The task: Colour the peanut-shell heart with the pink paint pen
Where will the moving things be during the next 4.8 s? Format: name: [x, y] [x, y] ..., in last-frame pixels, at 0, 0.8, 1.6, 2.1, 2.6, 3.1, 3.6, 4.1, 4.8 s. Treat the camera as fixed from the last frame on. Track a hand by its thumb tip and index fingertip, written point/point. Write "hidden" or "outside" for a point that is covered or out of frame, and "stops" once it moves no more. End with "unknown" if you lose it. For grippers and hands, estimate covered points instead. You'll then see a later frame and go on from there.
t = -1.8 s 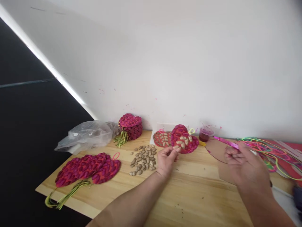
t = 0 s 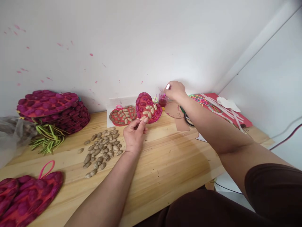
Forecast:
pink peanut-shell heart with yellow loop: [149, 109] [150, 109] [153, 110] [155, 111] [154, 110] stops
pink and white paint pen: [166, 90] [169, 89] [180, 102] [179, 103] [179, 102] [180, 102] [181, 102] stops
left hand: [147, 118]/[146, 120] [148, 119]/[147, 122] [149, 121]/[148, 125] [149, 122]/[148, 129] [149, 122]/[147, 127] stops
right hand: [162, 90]/[165, 91] [166, 88]/[167, 89] [179, 96]/[182, 101] [178, 97]/[181, 102] [179, 96]/[182, 101] [180, 96]/[183, 101] [180, 95]/[184, 100] [182, 94]/[185, 101] [182, 96]/[186, 102]

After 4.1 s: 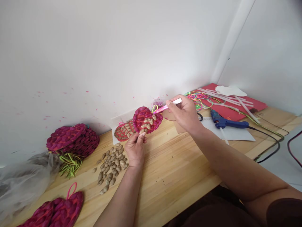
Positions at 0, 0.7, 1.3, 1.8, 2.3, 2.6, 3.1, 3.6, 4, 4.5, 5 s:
pink and white paint pen: [168, 107] [167, 108] [169, 106] [168, 107] [164, 109] [168, 107] [166, 109] [165, 110] [164, 111] [161, 114] [162, 114]
right hand: [164, 101]/[170, 105] [164, 103]/[170, 107] [165, 99]/[171, 104] [166, 103]/[171, 106] [162, 107]/[166, 110] [167, 107]/[168, 108] [165, 107]/[167, 110] [163, 111]/[163, 112] [162, 110]/[163, 113] [160, 114]/[161, 116] [159, 115]/[161, 116]

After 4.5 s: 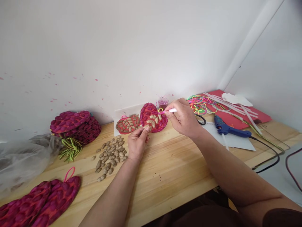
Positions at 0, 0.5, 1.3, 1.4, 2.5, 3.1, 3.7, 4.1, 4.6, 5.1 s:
pink and white paint pen: [168, 112] [168, 112] [164, 118] [164, 117] [168, 112] [167, 112] [166, 115] [169, 111] [176, 97] [166, 96]
left hand: [150, 127]/[149, 128] [150, 127]/[148, 129] [149, 127]/[147, 132] [148, 127]/[147, 131] [145, 126]/[145, 126] [145, 126]/[145, 127] [144, 125]/[143, 127] [145, 126]/[143, 129] [148, 126]/[146, 129] [148, 126]/[147, 129]
right hand: [166, 112]/[167, 114] [165, 113]/[166, 114] [162, 119]/[163, 121] [162, 118]/[163, 119] [167, 112]/[167, 114] [166, 112]/[166, 115] [165, 112]/[167, 115] [167, 109]/[169, 111] [176, 94]/[178, 96] [163, 97]/[166, 97]

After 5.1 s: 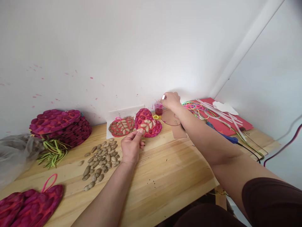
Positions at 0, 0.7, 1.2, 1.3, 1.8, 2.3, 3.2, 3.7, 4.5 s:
pink and white paint pen: [162, 100] [161, 100] [170, 101] [172, 105] [172, 117] [171, 118] [171, 118] [173, 117] [176, 115]
right hand: [159, 101]/[162, 101] [159, 101]/[161, 101] [172, 95]/[173, 98] [172, 99]/[175, 104] [171, 113]/[173, 116] [170, 114]/[171, 117] [170, 114]/[172, 117] [172, 113]/[174, 116] [176, 111]/[177, 114]

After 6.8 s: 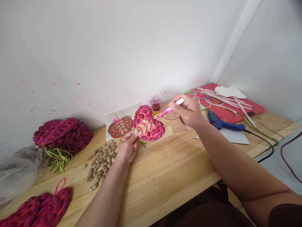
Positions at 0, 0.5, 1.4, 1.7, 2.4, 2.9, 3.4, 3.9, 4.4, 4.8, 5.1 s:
pink and white paint pen: [170, 109] [172, 110] [170, 118] [166, 119] [170, 113] [165, 117] [172, 112] [170, 112] [167, 113] stops
right hand: [170, 103]/[172, 108] [171, 105]/[173, 109] [167, 117]/[170, 120] [163, 120]/[166, 122] [169, 111]/[171, 114] [163, 118]/[163, 120] [172, 109]/[173, 112] [169, 111]/[170, 114] [166, 115]/[167, 117] stops

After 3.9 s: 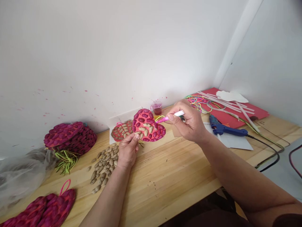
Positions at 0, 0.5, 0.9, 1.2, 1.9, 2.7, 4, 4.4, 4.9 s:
pink and white paint pen: [169, 117] [167, 118] [166, 119] [166, 120] [165, 121] [171, 118] [160, 126] stops
right hand: [168, 116]/[169, 119] [165, 120]/[167, 122] [166, 119]/[166, 121] [165, 120]/[166, 122] [166, 121]/[166, 122] [172, 117]/[171, 119] [158, 127]/[158, 127] stops

